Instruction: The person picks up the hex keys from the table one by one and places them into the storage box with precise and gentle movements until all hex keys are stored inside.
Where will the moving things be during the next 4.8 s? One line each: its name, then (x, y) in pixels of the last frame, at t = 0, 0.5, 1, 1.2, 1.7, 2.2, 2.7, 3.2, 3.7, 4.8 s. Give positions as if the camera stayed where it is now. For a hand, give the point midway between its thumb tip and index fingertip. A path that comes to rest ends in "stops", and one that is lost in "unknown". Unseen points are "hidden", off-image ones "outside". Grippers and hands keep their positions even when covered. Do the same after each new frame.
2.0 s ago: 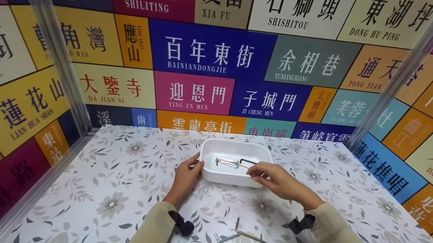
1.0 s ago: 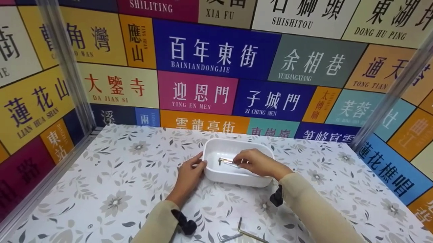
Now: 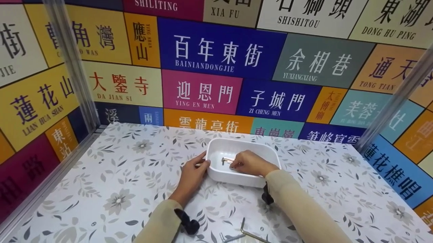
large bronze hex key: (251, 235) (251, 235) (251, 235) (251, 235) (251, 235) (251, 235) (251, 235) (250, 235) (250, 226) (249, 221)
right hand: (237, 166) (237, 164) (238, 162) (241, 159) (259, 159) (265, 184) (257, 213) (256, 230) (258, 223) (261, 219)

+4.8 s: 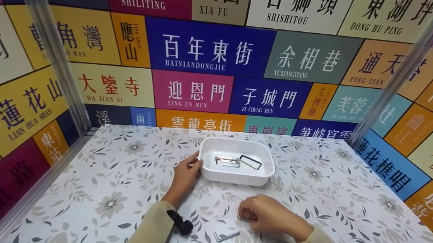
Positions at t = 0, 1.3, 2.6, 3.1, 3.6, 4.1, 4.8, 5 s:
large bronze hex key: (244, 219) (244, 162) (228, 168) stops
right hand: (255, 217) (251, 162) (232, 167) (230, 164) (232, 164) (236, 160) (244, 174) (245, 184)

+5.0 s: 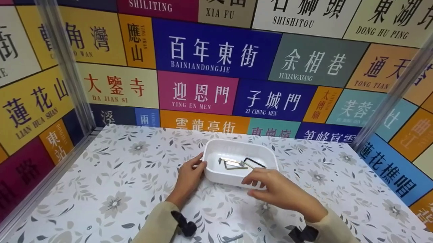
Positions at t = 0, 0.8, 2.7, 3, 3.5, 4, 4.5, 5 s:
medium silver hex key: (231, 239) (231, 239) (228, 231) (229, 229) (236, 207) (244, 171) (239, 164) (230, 166)
right hand: (249, 186) (238, 219) (234, 228) (236, 225) (242, 205) (249, 171) (243, 162) (236, 167)

